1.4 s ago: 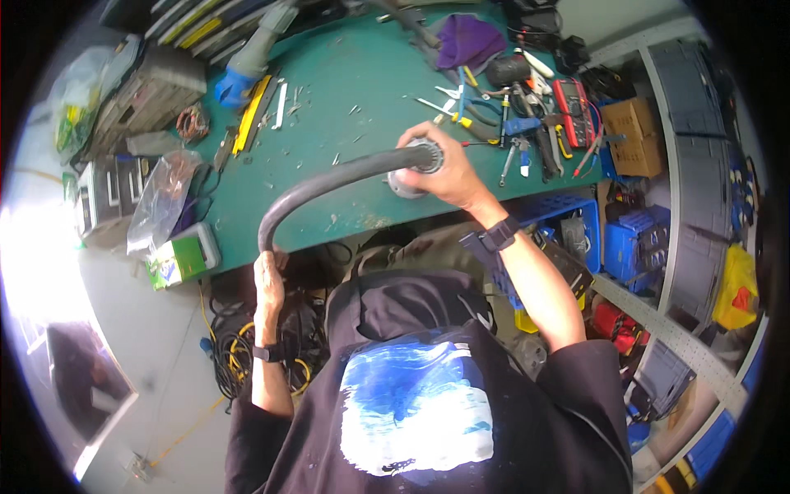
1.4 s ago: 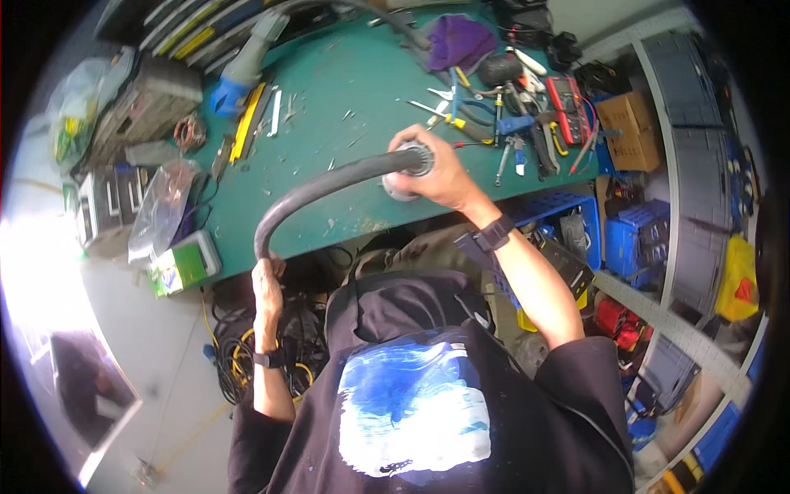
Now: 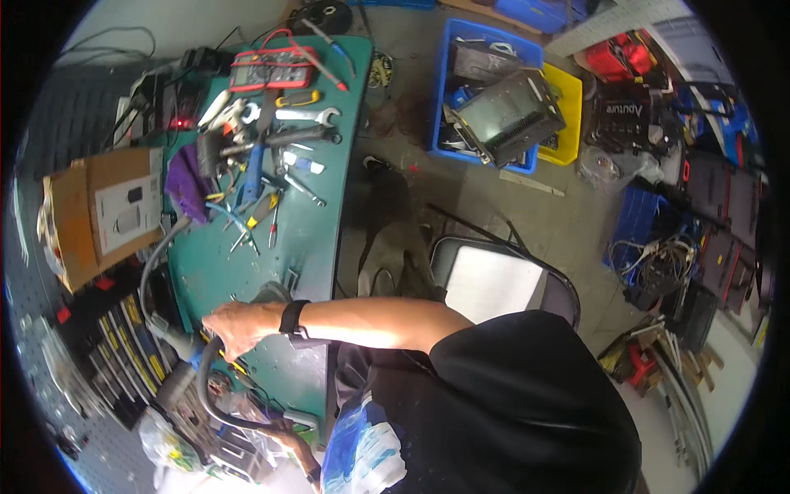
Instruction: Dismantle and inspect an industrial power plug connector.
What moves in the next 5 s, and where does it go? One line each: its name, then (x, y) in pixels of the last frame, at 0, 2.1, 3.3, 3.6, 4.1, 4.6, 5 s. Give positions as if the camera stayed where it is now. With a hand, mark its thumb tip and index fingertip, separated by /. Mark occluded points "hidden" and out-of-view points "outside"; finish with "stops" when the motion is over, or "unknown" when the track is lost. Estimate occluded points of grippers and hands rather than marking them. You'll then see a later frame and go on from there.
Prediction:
grey industrial plug with thick black cable: (216, 343) (230, 353) (262, 303) (260, 299) (251, 297) (241, 287) (248, 296)
right hand: (232, 358)/(223, 335) (242, 367)/(231, 344) (245, 332)/(235, 312) (249, 328)/(235, 307) (250, 322)/(233, 305) (249, 306)/(233, 288) (260, 322)/(235, 303)

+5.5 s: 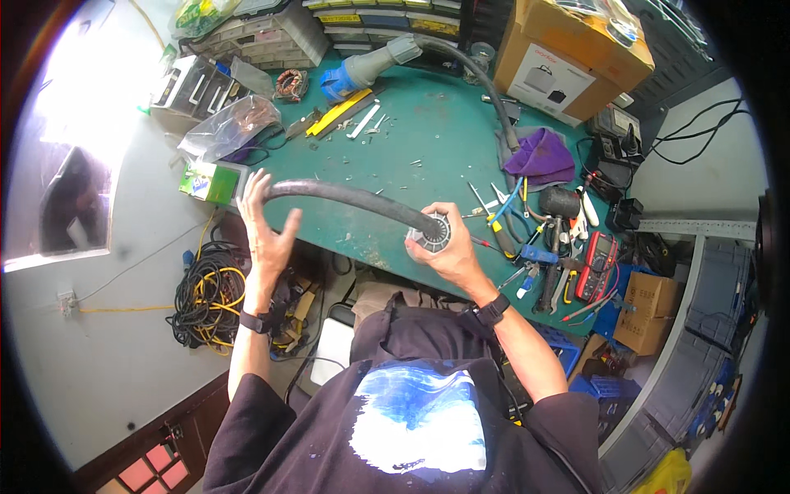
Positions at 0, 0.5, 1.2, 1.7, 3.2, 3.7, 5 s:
grey industrial plug with thick black cable: (417, 222) (420, 233) (412, 236) (407, 230) (419, 234) stops
left hand: (298, 211)/(270, 177) (407, 237)/(369, 218) (397, 242)/(356, 230) (390, 234)/(348, 223) (408, 240)/(368, 229) (409, 245)/(367, 235) (408, 246)/(364, 240)
right hand: (407, 245)/(426, 214) (407, 250)/(425, 217) (402, 254)/(415, 222) (398, 250)/(410, 216) (409, 256)/(419, 221) stops

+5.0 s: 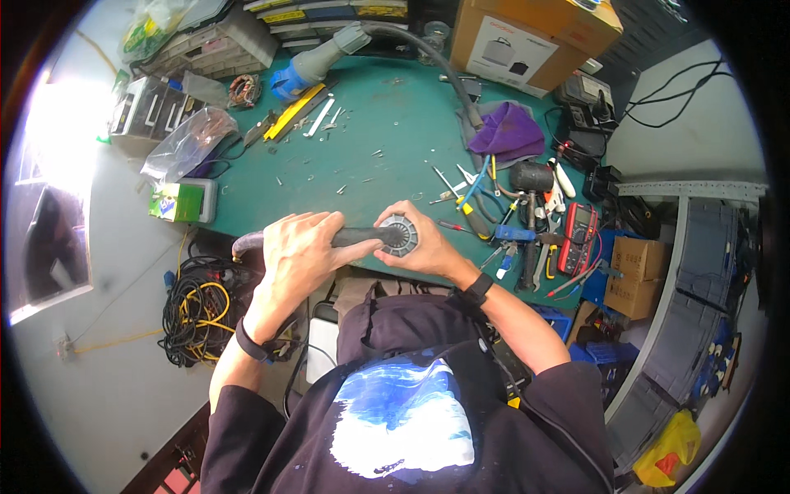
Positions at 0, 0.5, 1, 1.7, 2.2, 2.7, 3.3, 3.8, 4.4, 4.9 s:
grey industrial plug with thick black cable: (385, 235) (387, 237) (388, 233) (386, 234) (395, 230) (405, 227) (407, 223) (410, 222) (431, 226) (415, 204)
blue-handled needle-nose pliers: (511, 233) (511, 233) (516, 223) (521, 213) (513, 227) (494, 230) (492, 226) (488, 229) (497, 232) (486, 224)
left hand: (373, 245)/(327, 244) (375, 245)/(330, 243) (384, 242)/(338, 238) (386, 245)/(344, 236) (401, 240)/(357, 234) (415, 236)/(374, 226) (414, 232)/(372, 225) (419, 228)/(375, 227) (443, 241)/(401, 237) (409, 213)/(370, 221)
right hand: (377, 256)/(384, 220) (400, 270)/(401, 208) (483, 207)/(494, 185) (508, 201)/(526, 192) (542, 245)/(529, 215) (517, 234)/(508, 220) (514, 238)/(504, 214) (505, 250)/(503, 222) (511, 248)/(520, 240) (495, 243)/(505, 243)

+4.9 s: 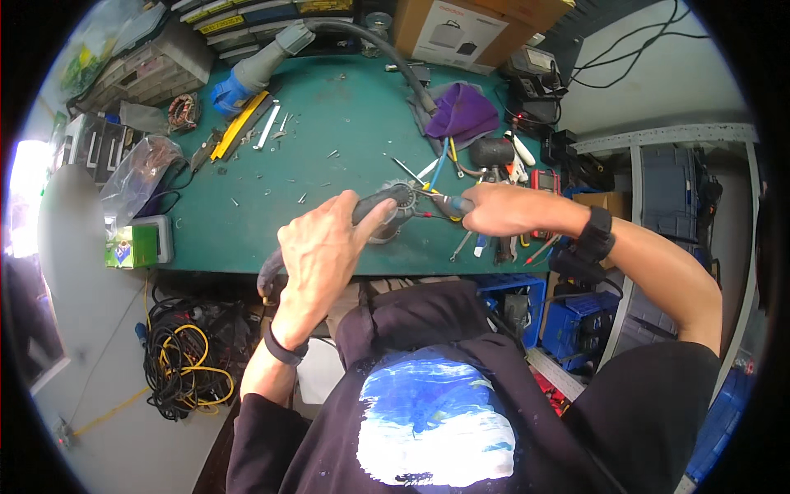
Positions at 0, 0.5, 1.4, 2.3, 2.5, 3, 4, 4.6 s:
grey industrial plug with thick black cable: (391, 198) (368, 226) (331, 102) (214, 110) (237, 174) (271, 195) (288, 189) (320, 188)
blue-handled needle-nose pliers: (458, 205) (462, 228) (395, 121) (378, 198) (405, 206) (421, 218) (418, 136) (335, 165)
left hand: (388, 208)/(347, 224) (354, 244)/(316, 254) (302, 167)/(301, 184) (273, 151)/(295, 161) (303, 167)/(314, 173) (302, 227)/(238, 215) (306, 196)/(273, 173) (334, 196)/(296, 169)
right hand: (475, 221)/(481, 220) (482, 262)/(472, 258) (368, 127)/(360, 137) (361, 249)/(350, 193) (394, 253)/(382, 201) (412, 254)/(408, 221) (419, 174)/(409, 144) (372, 165)/(349, 146)

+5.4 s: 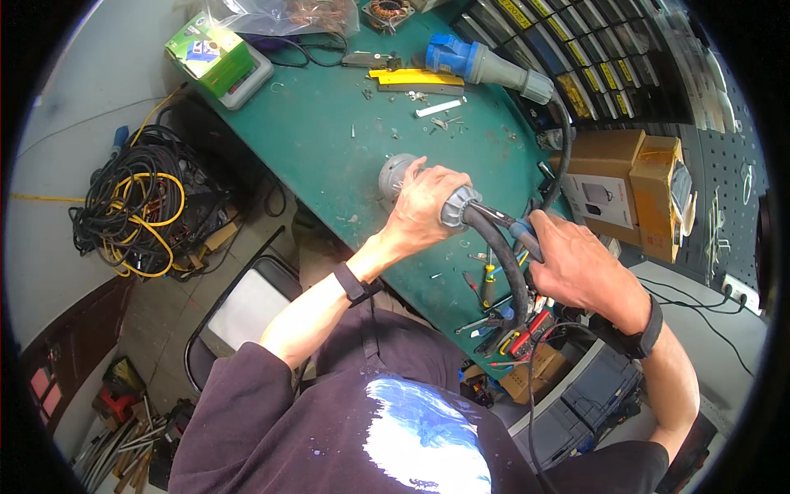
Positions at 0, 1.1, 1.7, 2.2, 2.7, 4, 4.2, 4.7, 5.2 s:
grey industrial plug with thick black cable: (467, 212) (466, 219) (454, 222) (458, 219) (465, 216) (464, 220) (463, 217) (462, 216) (443, 213)
blue-handled needle-nose pliers: (520, 230) (521, 215) (515, 227) (516, 235) (519, 226) (518, 235) (518, 226) (512, 230) (499, 217)
left hand: (462, 224)/(468, 183) (465, 225)/(466, 186) (451, 231)/(457, 192) (455, 228)/(462, 188) (462, 228)/(468, 187) (460, 230)/(466, 191) (460, 227)/(465, 186) (460, 226)/(464, 184) (444, 221)/(449, 181)
right hand: (541, 256)/(545, 240) (543, 221)/(537, 206) (538, 239)/(534, 218) (535, 255)/(540, 237) (534, 244)/(547, 233) (534, 254)/(542, 245) (539, 254)/(537, 231) (536, 260)/(532, 235) (521, 239)/(501, 210)

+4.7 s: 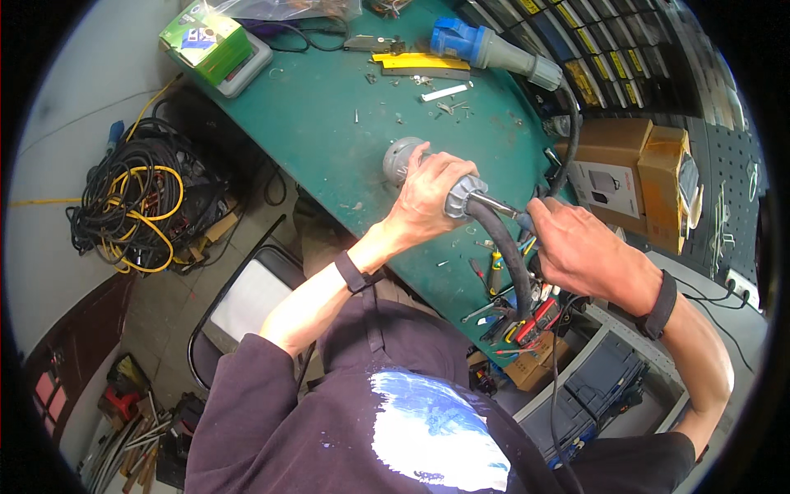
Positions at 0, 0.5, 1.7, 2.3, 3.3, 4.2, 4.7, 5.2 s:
grey industrial plug with thick black cable: (470, 204) (452, 200) (458, 188) (470, 187) (460, 200) (430, 202) (413, 203) (406, 199)
blue-handled needle-nose pliers: (523, 219) (510, 206) (514, 195) (512, 189) (500, 194) (528, 221) (516, 239) (512, 253)
left hand: (469, 214)/(473, 171) (453, 208)/(458, 168) (463, 201)/(462, 157) (470, 196)/(473, 152) (460, 207)/(470, 169) (442, 203)/(442, 170) (431, 205)/(432, 169) (430, 200)/(428, 162)
right hand: (547, 250)/(543, 224) (531, 228)/(511, 198) (541, 211)/(511, 185) (536, 213)/(534, 205) (537, 211)/(533, 205) (543, 241)/(522, 234) (526, 262)/(499, 250) (530, 277)/(507, 271)

